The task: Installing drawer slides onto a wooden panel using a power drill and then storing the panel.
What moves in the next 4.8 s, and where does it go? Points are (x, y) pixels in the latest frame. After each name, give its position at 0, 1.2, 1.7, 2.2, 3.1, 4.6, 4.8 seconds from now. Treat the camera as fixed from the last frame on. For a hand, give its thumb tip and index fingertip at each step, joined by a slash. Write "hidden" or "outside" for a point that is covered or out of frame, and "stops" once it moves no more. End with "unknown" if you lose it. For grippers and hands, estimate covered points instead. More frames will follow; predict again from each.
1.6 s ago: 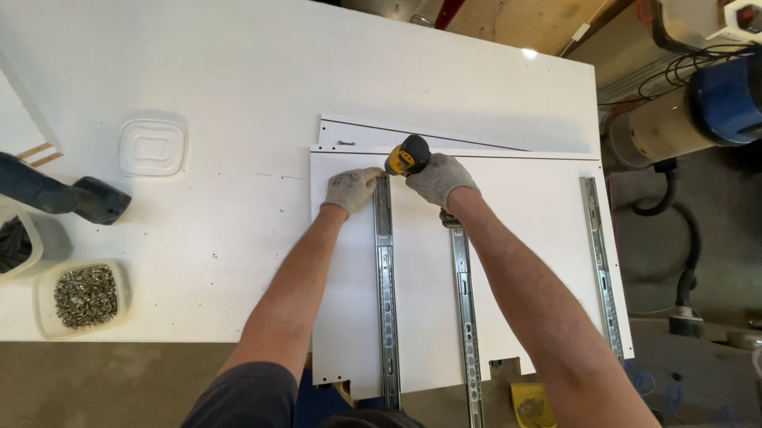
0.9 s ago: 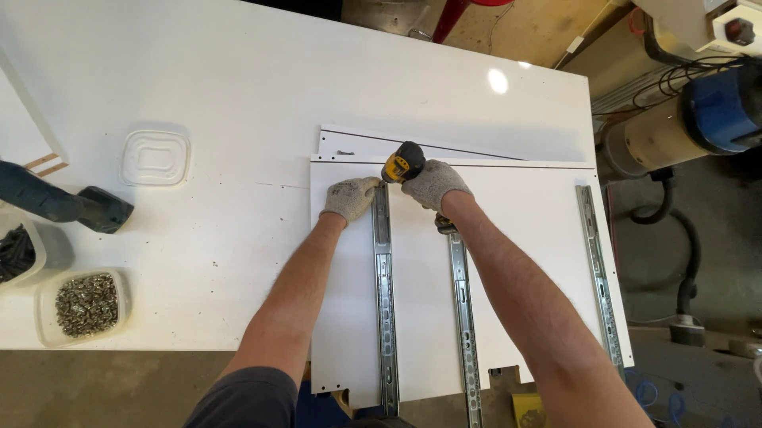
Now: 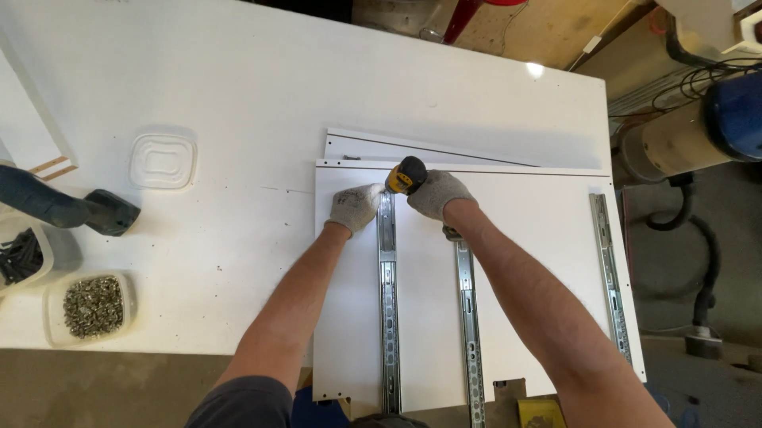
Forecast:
yellow and black cordless drill: (407, 177) (504, 354) (561, 406) (566, 399) (559, 393) (498, 179) (496, 178)
left hand: (380, 195)/(382, 188) (432, 270)/(439, 261) (497, 335)/(492, 318) (516, 332)/(511, 317) (517, 323)/(514, 311) (458, 198)/(460, 188) (456, 200)/(458, 187)
right hand: (405, 194)/(421, 196) (481, 360)/(494, 350) (544, 418)/(543, 396) (552, 411)/(553, 397) (547, 405)/(549, 385) (497, 205)/(506, 195) (499, 201)/(508, 199)

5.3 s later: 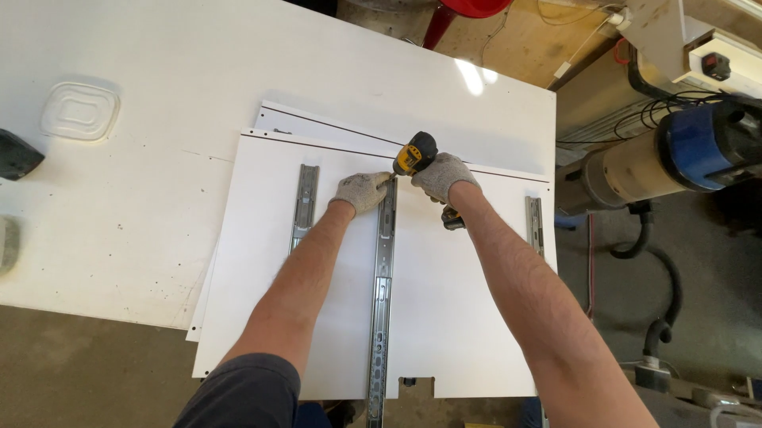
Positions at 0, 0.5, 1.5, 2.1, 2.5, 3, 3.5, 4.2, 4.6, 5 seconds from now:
yellow and black cordless drill: (416, 156) (415, 155) (412, 156) (468, 332) (481, 395) outside outside (602, 386) (647, 326) (594, 197)
left hand: (384, 185)/(391, 174) (383, 184)/(390, 174) (387, 188)/(387, 182) (383, 196)/(388, 193) (459, 332)/(462, 302) (515, 414)/(548, 391) (565, 388)/(586, 369) (584, 359)/(607, 357) (558, 278)/(558, 276) (525, 206)/(524, 199)
right hand: (416, 183)/(425, 184) (416, 182)/(424, 183) (417, 180)/(426, 179) (441, 336)/(451, 343) (501, 400)/(477, 384) outside outside/(562, 427) (592, 393)/(585, 367) (635, 345)/(629, 326) (592, 218)/(590, 217)

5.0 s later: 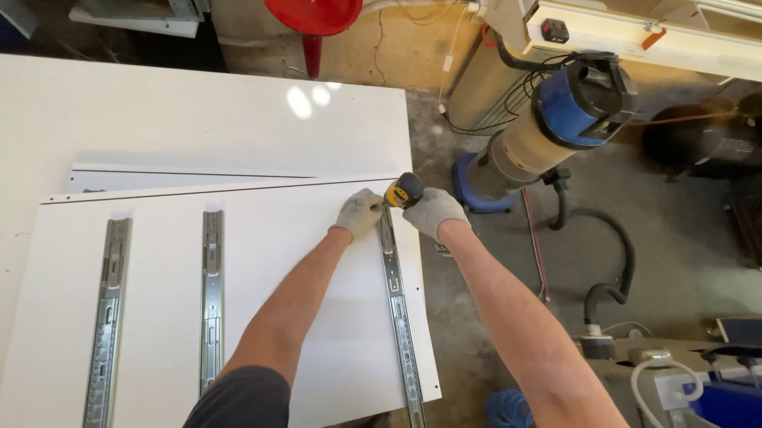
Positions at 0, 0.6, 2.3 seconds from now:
yellow and black cordless drill: (405, 191) (397, 176) (394, 183)

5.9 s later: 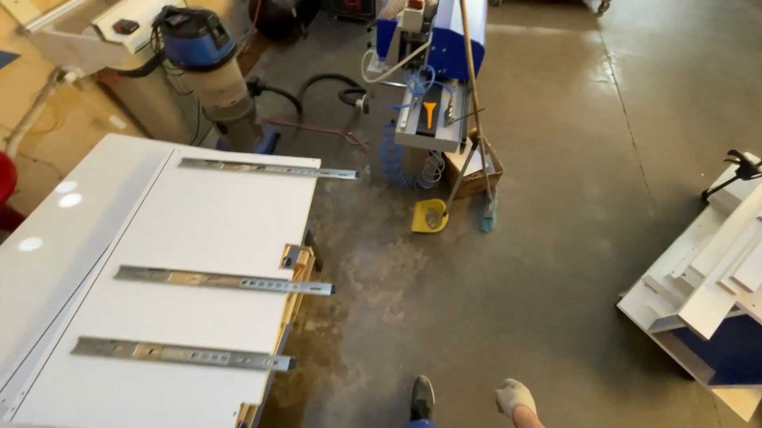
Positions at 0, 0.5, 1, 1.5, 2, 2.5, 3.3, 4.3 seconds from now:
air blow gun with blue coiled hose: (451, 115) (451, 115) (451, 115) (422, 57) (385, 116) (364, 206) (185, 238) (161, 311)
right hand: (500, 392)/(495, 394) (459, 207)/(455, 209) (465, 119)/(464, 123) (418, 41)/(421, 46) (383, 88)/(362, 100) (371, 195)/(355, 199) (186, 240)/(195, 237) (159, 320)/(168, 309)

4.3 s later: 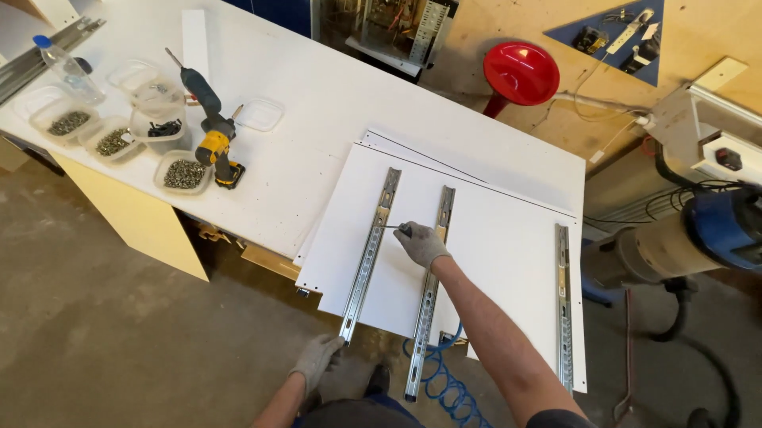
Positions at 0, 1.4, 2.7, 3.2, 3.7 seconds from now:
air blow gun with blue coiled hose: (405, 229) (480, 361) (607, 298) (583, 290) (607, 314)
metal drawer slide: (371, 251) (370, 262) (382, 275) stops
metal drawer slide: (564, 315) (564, 315) (567, 331) (558, 337) (561, 332)
left hand: (343, 339)/(345, 345) (358, 386)/(339, 395) outside outside outside
right hand: (396, 232)/(405, 237) (473, 373)/(468, 366) (612, 301)/(616, 315) (593, 294)/(595, 300) (614, 319)/(614, 316)

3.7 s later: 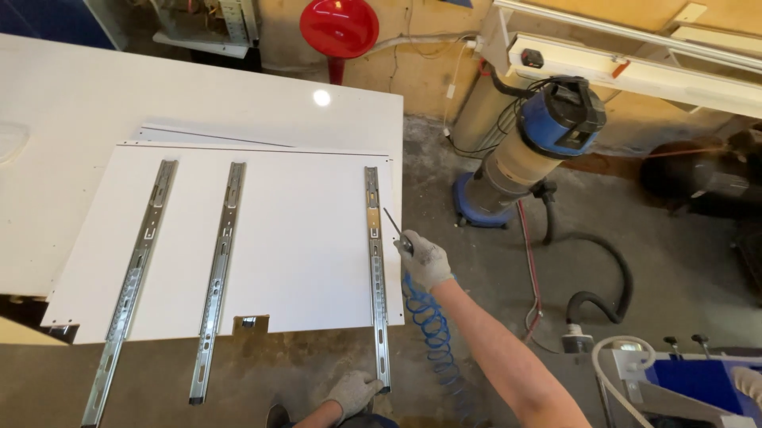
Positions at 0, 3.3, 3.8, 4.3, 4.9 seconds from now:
metal drawer slide: (219, 276) (219, 276) (219, 276) (219, 276) (233, 258)
metal drawer slide: (377, 273) (382, 266) (382, 266) (387, 266) (391, 252)
left hand: (383, 381)/(366, 395) (270, 404)/(268, 401) (196, 365)/(200, 367) (223, 227)/(216, 227) (249, 186)/(242, 180)

